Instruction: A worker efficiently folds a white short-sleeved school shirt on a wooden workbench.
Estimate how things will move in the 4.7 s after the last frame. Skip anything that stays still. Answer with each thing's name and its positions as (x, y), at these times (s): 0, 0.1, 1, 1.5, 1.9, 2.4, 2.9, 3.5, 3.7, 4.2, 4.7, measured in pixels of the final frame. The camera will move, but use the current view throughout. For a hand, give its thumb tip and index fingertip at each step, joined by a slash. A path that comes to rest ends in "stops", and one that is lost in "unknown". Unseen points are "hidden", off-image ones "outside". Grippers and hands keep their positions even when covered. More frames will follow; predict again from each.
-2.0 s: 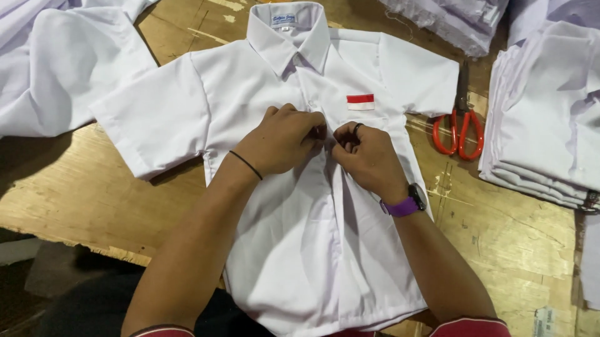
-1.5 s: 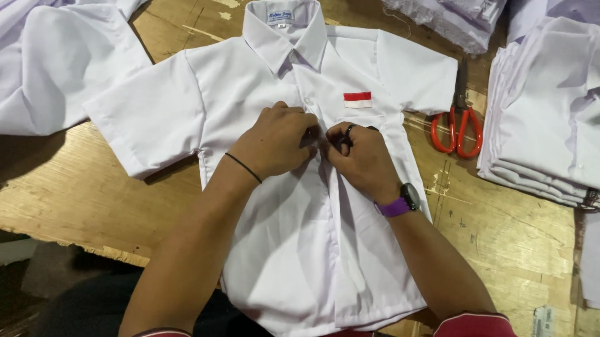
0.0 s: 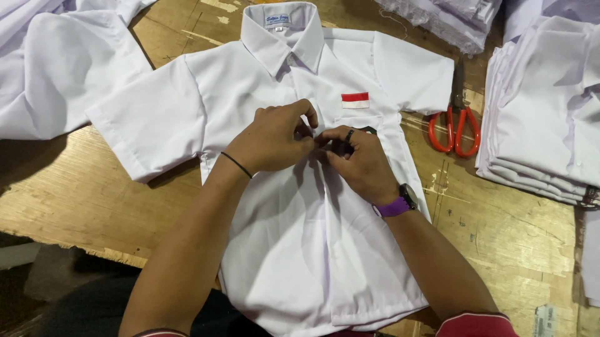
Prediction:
left hand: (310, 141)/(315, 130) (313, 141)/(316, 129) (309, 142)/(312, 122) (315, 143)/(316, 128) (314, 141)/(316, 127) (315, 135)/(318, 124) (290, 132)/(296, 116) (299, 135)/(302, 106) (300, 135)/(303, 102) (292, 134)/(302, 113) (316, 192)/(323, 187)
right hand: (323, 152)/(320, 139) (323, 153)/(321, 138) (317, 152)/(322, 143) (319, 151)/(323, 142) (319, 151)/(324, 143) (325, 137)/(320, 140) (307, 172)/(317, 140) (331, 230)/(341, 225) (352, 230)/(353, 228) (325, 208)/(340, 192) (346, 188)/(339, 183)

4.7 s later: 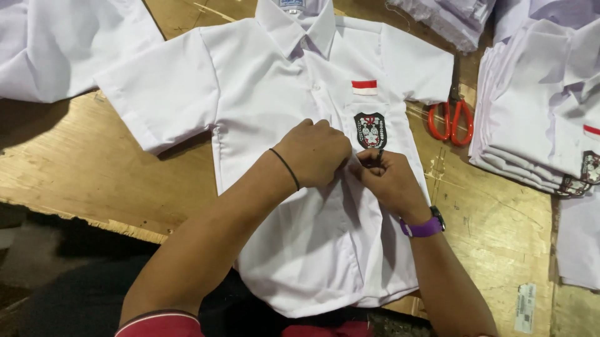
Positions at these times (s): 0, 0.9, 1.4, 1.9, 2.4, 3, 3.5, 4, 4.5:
white short-sleeved school shirt: (317, 154) (329, 153) (330, 153) (331, 154) (330, 155) stops
left hand: (325, 171)/(332, 167) (343, 166)/(352, 158) (339, 166)/(353, 150) (345, 166)/(355, 153) (339, 168)/(350, 159) (336, 166)/(353, 152) (337, 167)/(351, 153) (336, 161)/(349, 160) (340, 161)/(352, 161)
right hand: (354, 168)/(347, 164) (353, 171)/(353, 166) (352, 172)/(351, 168) (350, 179)/(352, 168) (348, 178)/(348, 168) (347, 181)/(348, 167) (347, 177)/(347, 165) stops

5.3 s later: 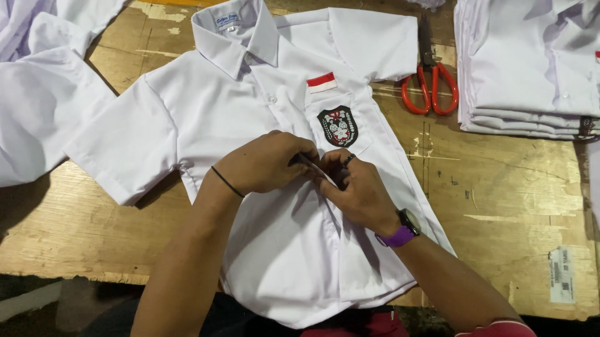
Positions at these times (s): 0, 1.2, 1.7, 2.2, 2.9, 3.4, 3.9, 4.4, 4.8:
left hand: (306, 168)/(314, 167) (306, 167)/(308, 168) (305, 160)/(313, 163) (311, 161)/(320, 160) (312, 159)/(321, 164) (314, 159)/(319, 162) (322, 158)/(323, 159) (317, 155)/(320, 160) (317, 158)/(324, 156)
right hand: (320, 181)/(320, 166) (326, 175)/(324, 170) (328, 170)/(328, 169) (330, 169)/(332, 168) (334, 166)/(335, 163) (333, 163)/(333, 165) (330, 161)/(333, 159) (331, 165)/(331, 161) (333, 166)/(334, 160)

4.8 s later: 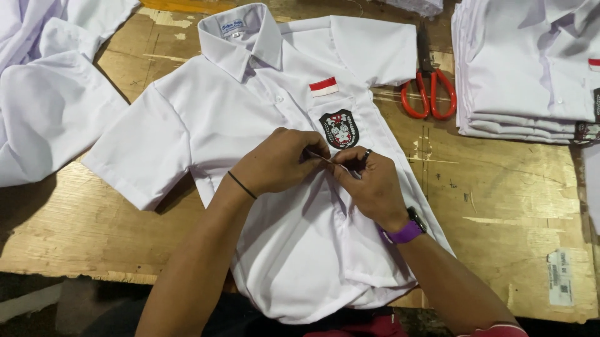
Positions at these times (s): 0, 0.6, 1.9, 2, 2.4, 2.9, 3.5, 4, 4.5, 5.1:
left hand: (318, 159)/(325, 158) (318, 163)/(325, 161) (321, 162)/(316, 156) (322, 163)/(313, 164) (326, 162)/(323, 167) (320, 159)/(325, 170) (318, 162)/(322, 168) (319, 160)/(323, 168) (322, 160)/(325, 171) (326, 170)/(326, 170)

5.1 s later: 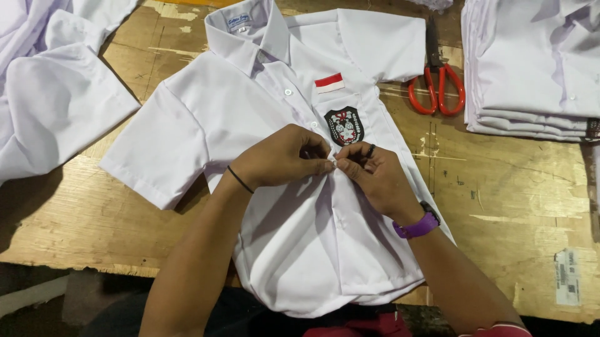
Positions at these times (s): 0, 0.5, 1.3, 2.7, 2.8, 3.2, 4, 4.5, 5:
white short-sleeved school shirt: (310, 164) (305, 166) (310, 164) (307, 175) stops
left hand: (331, 164)/(331, 165) (275, 127)/(271, 130) (334, 247)/(338, 228) (353, 238)/(355, 230) (353, 236)/(353, 228) (353, 233)/(353, 227) (347, 231)/(348, 232) (350, 230)/(347, 225) (350, 236)/(347, 225)
right hand: (337, 161)/(338, 156) (347, 197)/(331, 162) (355, 236)/(370, 218) (363, 230)/(362, 225) (361, 229)/(361, 225) (360, 231)/(360, 228) (360, 242)/(358, 236) (350, 246)/(355, 234) (359, 242)/(360, 239)

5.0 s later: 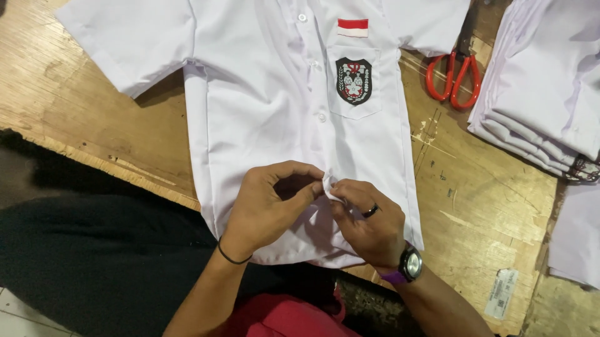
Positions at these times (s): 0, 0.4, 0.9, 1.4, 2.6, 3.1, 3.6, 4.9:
left hand: (323, 187)/(324, 176) (323, 191)/(322, 183) (327, 191)/(322, 186) (325, 190)/(311, 186) (324, 184)/(321, 184) (323, 186)/(313, 160) (320, 181)/(312, 164) (334, 225)/(319, 196)
right hand: (331, 196)/(333, 193) (338, 190)/(336, 184) (341, 188)/(338, 184) (338, 189)/(338, 186) (330, 195)/(333, 191) (329, 198)/(333, 193) (323, 194)/(331, 189) (334, 201)/(337, 179)

